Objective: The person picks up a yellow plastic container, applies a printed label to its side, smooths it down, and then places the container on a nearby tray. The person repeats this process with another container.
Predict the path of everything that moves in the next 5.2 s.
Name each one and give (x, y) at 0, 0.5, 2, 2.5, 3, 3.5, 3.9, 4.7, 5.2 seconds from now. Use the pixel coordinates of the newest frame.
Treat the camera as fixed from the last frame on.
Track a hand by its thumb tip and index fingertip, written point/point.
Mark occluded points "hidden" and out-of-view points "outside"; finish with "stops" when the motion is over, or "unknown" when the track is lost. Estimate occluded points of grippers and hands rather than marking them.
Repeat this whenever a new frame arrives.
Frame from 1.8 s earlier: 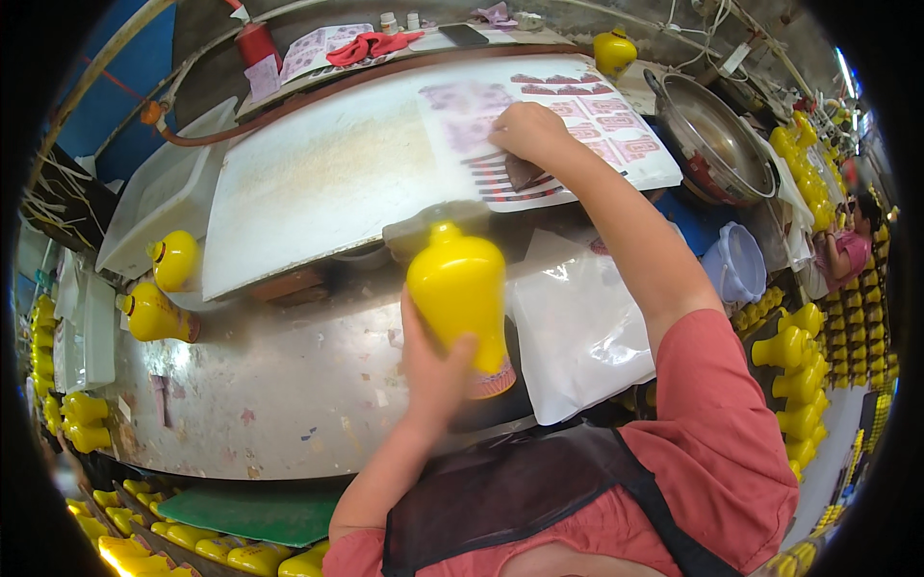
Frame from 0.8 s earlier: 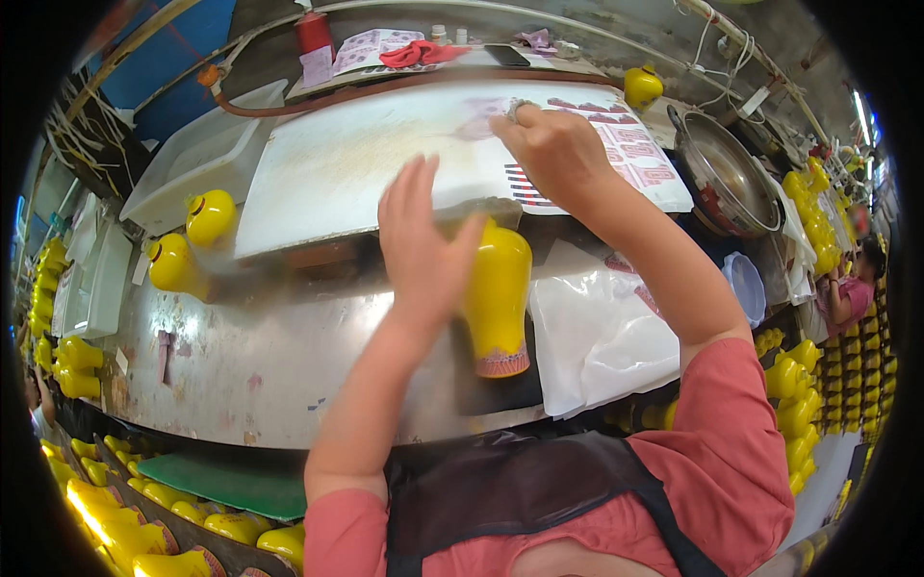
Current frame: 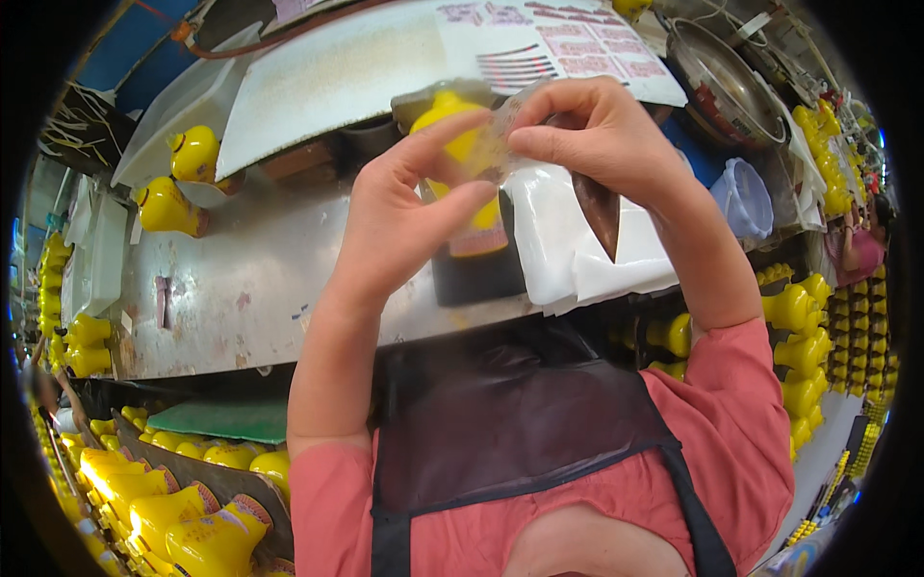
translucent purple floral decal: (492, 146) (473, 172) (472, 173) (467, 175) (459, 177) (461, 175) (464, 175) (476, 179) (474, 177)
flat brown scraper: (598, 211) (522, 190) (522, 210) (537, 242) (526, 252) (532, 250) (535, 226) (529, 223) (518, 198)
left hand: (483, 191)/(475, 123) (458, 189)/(418, 150) (467, 185)/(427, 122) (465, 183)/(441, 120) (470, 186)/(463, 127) (471, 182)/(450, 117) (432, 149)/(414, 120) (423, 122)/(430, 119) (439, 141)/(434, 127)
right hand: (512, 142)/(512, 139) (466, 139)/(465, 129) (478, 161)/(464, 109) (491, 203)/(503, 127) (477, 193)/(498, 132) (485, 187)/(495, 137) (488, 157)/(487, 116) (482, 167)/(491, 118) (473, 159)/(451, 126)

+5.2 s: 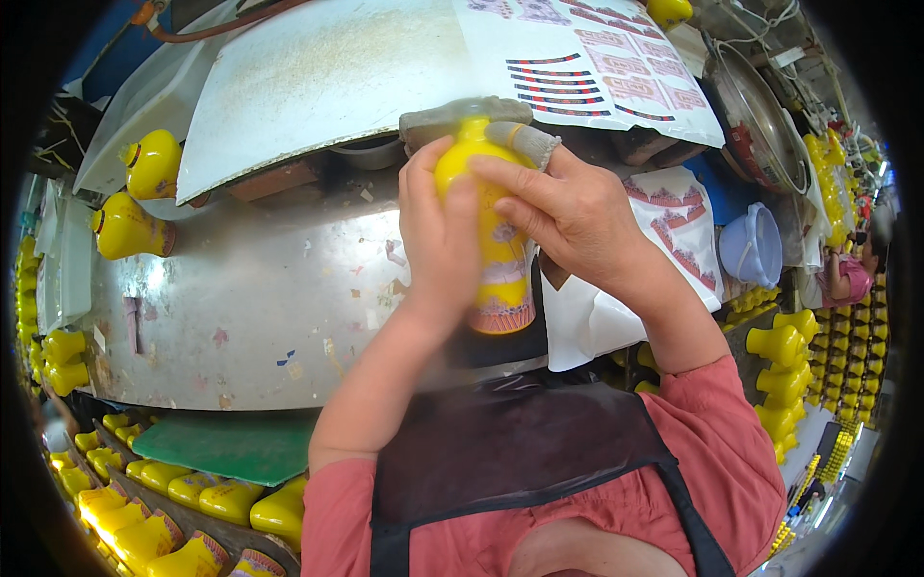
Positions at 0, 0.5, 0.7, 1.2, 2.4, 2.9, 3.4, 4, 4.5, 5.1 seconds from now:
translucent purple floral decal: (500, 229) (499, 229) (500, 229) (487, 223) (473, 217) (473, 214) (492, 222) (499, 224) (500, 227) (506, 228)
flat brown scraper: (554, 268) (558, 269) (567, 265) (557, 301) (571, 305) (558, 304) (568, 276) (571, 261) (571, 262) (583, 251)
left hand: (460, 179)/(448, 150) (473, 197)/(437, 145) (480, 213)/(435, 147) (474, 252)/(402, 174) (487, 250)/(401, 168) (485, 250)/(401, 171) (496, 250)/(413, 163) (499, 244)/(425, 161) (504, 239)/(441, 154) (510, 246)/(441, 155)
right hand: (501, 206)/(479, 165) (501, 205)/(478, 158) (505, 208)/(481, 154) (513, 254)/(536, 147) (519, 247)/(527, 150) (511, 243)/(532, 144) (516, 208)/(524, 139) (513, 192)/(506, 137) (512, 208)/(482, 161) (509, 215)/(466, 153)

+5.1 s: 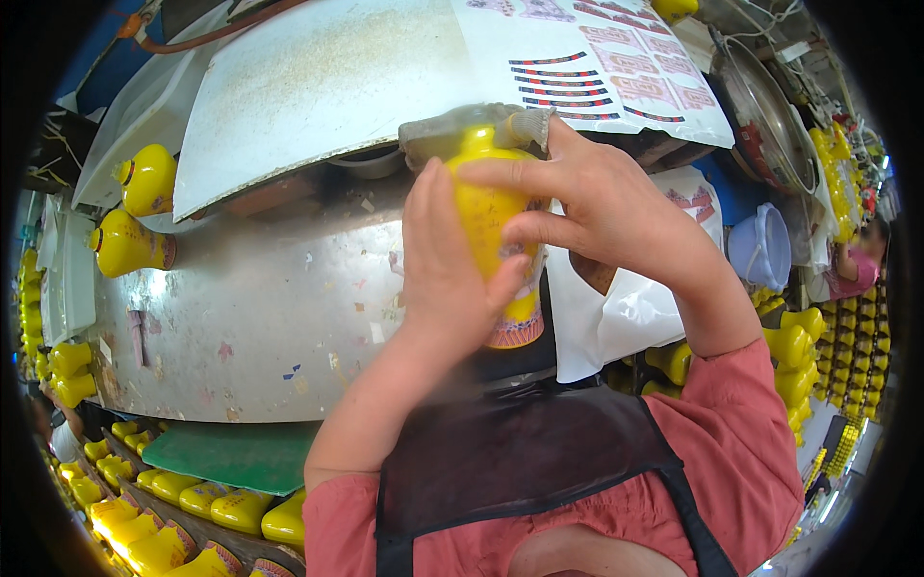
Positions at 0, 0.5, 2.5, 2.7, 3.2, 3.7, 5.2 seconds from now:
flat brown scraper: (592, 268) (606, 205) (552, 275) (563, 268) (564, 269) (526, 139) (501, 309)
left hand: (517, 258)/(443, 168) (516, 253)/(482, 172) (444, 173)/(454, 147) (459, 196)/(438, 147) (508, 226)/(445, 157) (414, 193)/(448, 147) (444, 164)/(451, 144)
right hand: (515, 230)/(469, 166) (566, 119)/(553, 125) (511, 214)/(510, 143) (523, 208)/(516, 138) (517, 192)/(496, 158) (534, 172)/(519, 156) (531, 322)/(533, 324)

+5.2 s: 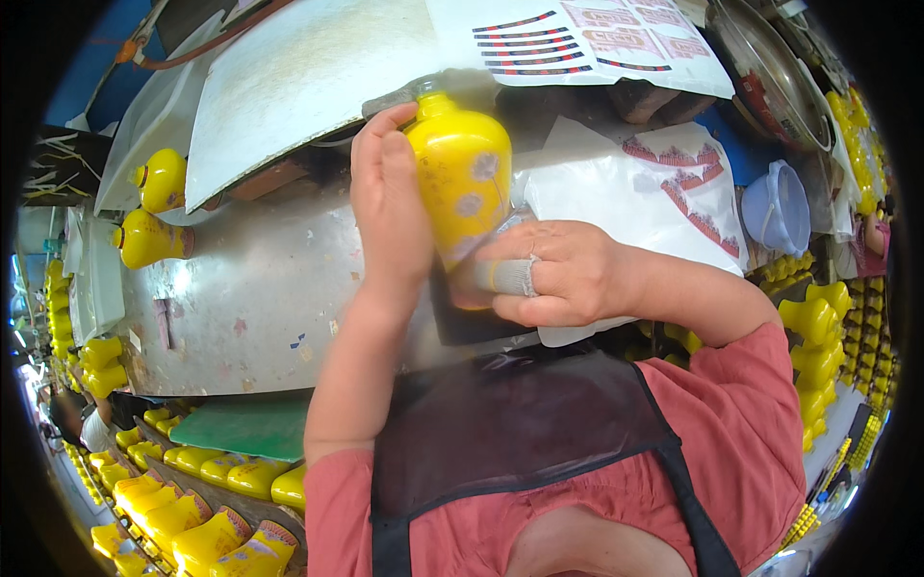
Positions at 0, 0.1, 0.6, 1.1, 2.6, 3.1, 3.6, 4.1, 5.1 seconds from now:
translucent purple floral decal: (466, 201) (469, 200) (449, 197) (450, 196) (459, 203) (479, 198) (487, 202) (496, 201) (452, 189)
flat brown scraper: (474, 268) (478, 260) (550, 267) (538, 283) (476, 289) (507, 188) (468, 288) (472, 286) (499, 240)
left hand: (401, 133)/(414, 114) (424, 142)/(418, 117) (470, 199)/(388, 135) (442, 202)/(393, 135) (368, 166)/(418, 127) (336, 182)/(397, 132) (343, 179)/(407, 136) (319, 182)/(405, 144) (410, 158)/(397, 128)
right hand: (508, 282)/(504, 282) (518, 267)/(516, 263) (521, 206)/(515, 168) (486, 223)/(505, 125) (517, 276)/(508, 273) (511, 233)/(507, 221) (488, 286)/(481, 280) (515, 283)/(497, 281) (523, 244)/(516, 216)

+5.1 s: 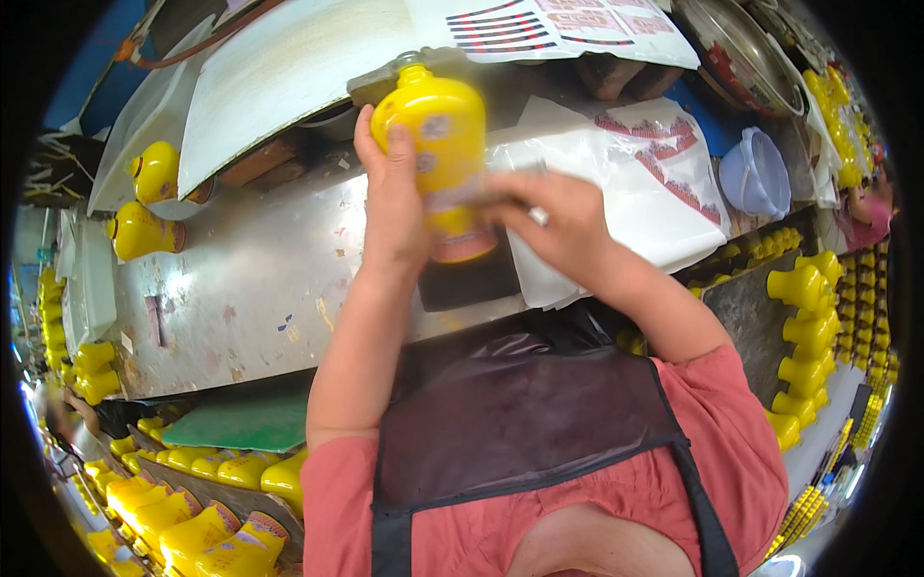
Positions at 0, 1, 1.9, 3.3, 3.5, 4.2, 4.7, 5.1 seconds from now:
translucent purple floral decal: (430, 160) (403, 186) hidden (433, 161) (442, 161) (457, 162) (464, 161) (452, 167)
flat brown scraper: (476, 203) (518, 284) (506, 288) (534, 202) (515, 203) stops
left hand: (389, 128)/(378, 109) (350, 139)/(361, 108) (441, 128)/(405, 81) (381, 133)/(379, 101) (410, 138)/(384, 99) (450, 148)/(388, 104) (466, 144)/(393, 99) (424, 121)/(398, 103)
right hand: (500, 207)/(491, 178) (485, 225)/(482, 136) (434, 247)/(487, 133) (485, 149)/(494, 96) (455, 136)/(469, 84) (459, 122)/(461, 84) (464, 119)/(461, 84) (458, 123)/(461, 88)

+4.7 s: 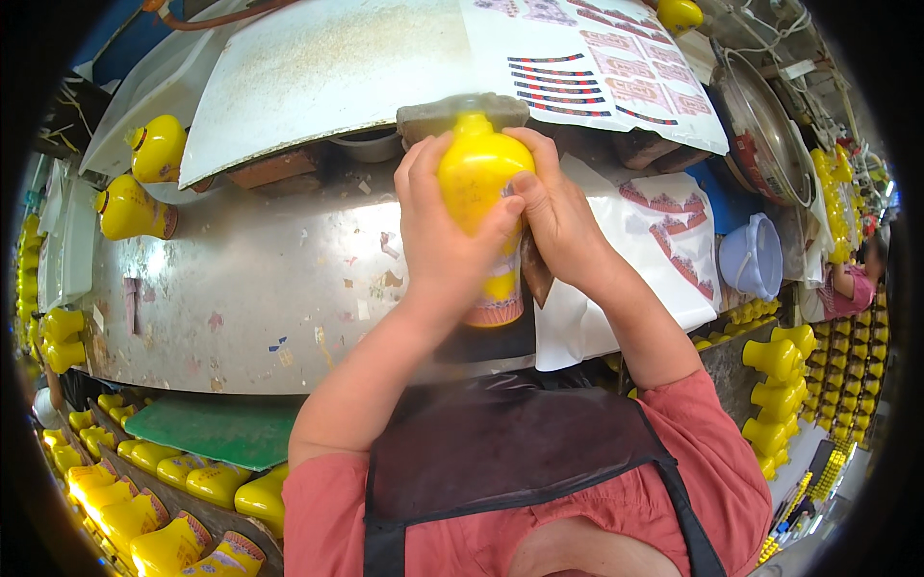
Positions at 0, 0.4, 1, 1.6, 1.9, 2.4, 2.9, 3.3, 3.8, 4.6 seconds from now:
translucent purple floral decal: (502, 219) (490, 224) (494, 227) (493, 226) (490, 225) (472, 219) (465, 217) (490, 213) (491, 207) (494, 219)
flat brown scraper: (536, 270) (540, 270) (542, 270) (540, 270) (572, 216) (483, 298) (530, 201) (532, 151) (467, 301) (495, 194)
left hand: (508, 202)/(444, 137) (473, 170)/(446, 141) (460, 178)/(457, 145) (463, 147)/(462, 138) (455, 137)/(458, 135) (426, 133)/(450, 131) (419, 144)/(440, 133) (460, 163)/(443, 131) (433, 160)/(430, 134) (378, 182)/(425, 146)
right hand: (514, 177)/(512, 135) (508, 182)/(512, 139) (515, 183)/(510, 140) (514, 186)/(509, 142) (569, 127)/(531, 154) (512, 290)/(514, 295) (529, 214)/(546, 186) (545, 171)/(552, 148) (495, 301)/(476, 297) (505, 248)/(481, 215)

